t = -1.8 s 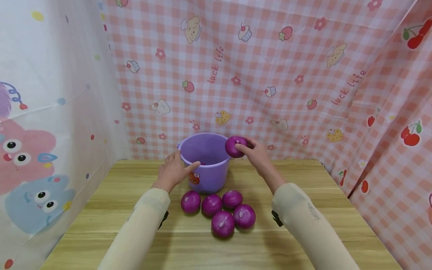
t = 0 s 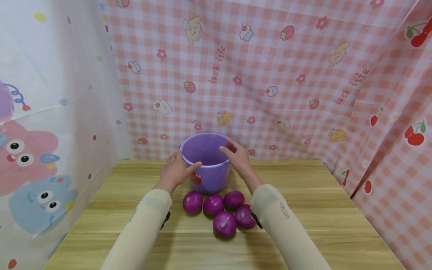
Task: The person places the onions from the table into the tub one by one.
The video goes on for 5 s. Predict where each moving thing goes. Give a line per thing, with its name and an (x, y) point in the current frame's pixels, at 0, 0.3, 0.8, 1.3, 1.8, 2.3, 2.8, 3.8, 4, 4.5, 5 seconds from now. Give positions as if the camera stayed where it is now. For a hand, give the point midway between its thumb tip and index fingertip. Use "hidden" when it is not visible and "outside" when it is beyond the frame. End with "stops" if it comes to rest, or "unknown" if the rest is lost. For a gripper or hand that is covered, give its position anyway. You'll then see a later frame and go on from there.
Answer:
right hand: (222, 143) (223, 145) (227, 148) (232, 153) (237, 161) (243, 171) (247, 179) (250, 181) (248, 182) (241, 185) (236, 187)

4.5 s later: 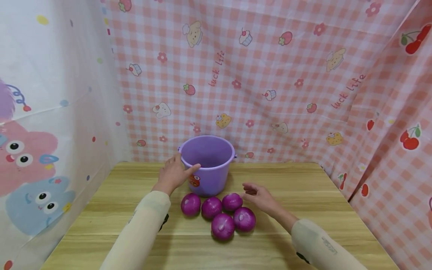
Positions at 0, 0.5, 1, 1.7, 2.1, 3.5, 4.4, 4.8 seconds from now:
red onion: (232, 202) (232, 202) (232, 202) (231, 201) (230, 201) (230, 179) (235, 194) (231, 193)
right hand: (239, 187) (234, 190) (232, 194) (231, 194) (231, 193) (231, 174) (233, 184) (231, 187)

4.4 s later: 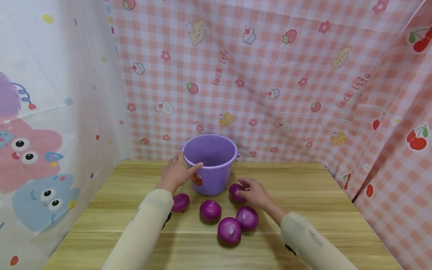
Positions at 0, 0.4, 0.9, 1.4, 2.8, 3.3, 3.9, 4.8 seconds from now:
red onion: (238, 193) (233, 192) (234, 191) (240, 177) (224, 143) (214, 160) stops
right hand: (235, 183) (234, 186) (232, 185) (237, 174) (223, 141) (226, 143) (232, 149) (245, 169)

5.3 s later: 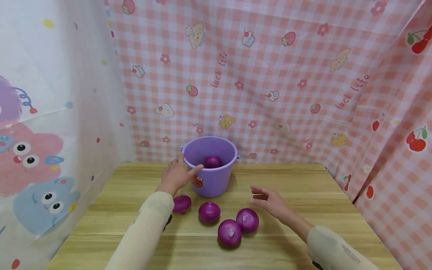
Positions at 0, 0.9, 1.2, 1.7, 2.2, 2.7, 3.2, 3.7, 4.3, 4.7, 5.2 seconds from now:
red onion: (247, 220) (247, 220) (247, 220) (247, 219) (247, 207) (244, 184) (242, 157) (229, 145) (218, 148) (213, 163) (213, 163)
right hand: (247, 191) (245, 211) (245, 211) (244, 211) (246, 200) (245, 178) (243, 152) (230, 141) (222, 143) (221, 145) (223, 148)

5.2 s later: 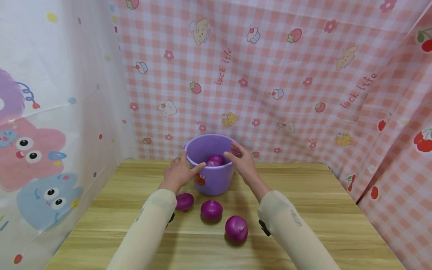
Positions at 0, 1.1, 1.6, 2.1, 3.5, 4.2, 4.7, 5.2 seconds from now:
red onion: (236, 229) (236, 229) (236, 229) (236, 227) (235, 193) (234, 161) (230, 145) (219, 162)
right hand: (227, 147) (236, 188) (238, 208) (235, 215) (234, 186) (233, 156) (230, 140) (226, 142)

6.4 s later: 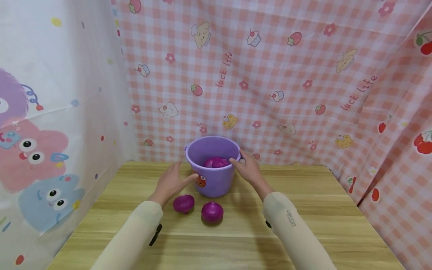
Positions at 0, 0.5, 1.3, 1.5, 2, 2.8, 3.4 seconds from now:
red onion: (184, 203) (184, 203) (184, 204) (184, 204) (184, 203) (173, 171) (177, 145)
left hand: (189, 165) (184, 182) (181, 196) (183, 197) (185, 199) (177, 170) (180, 144)

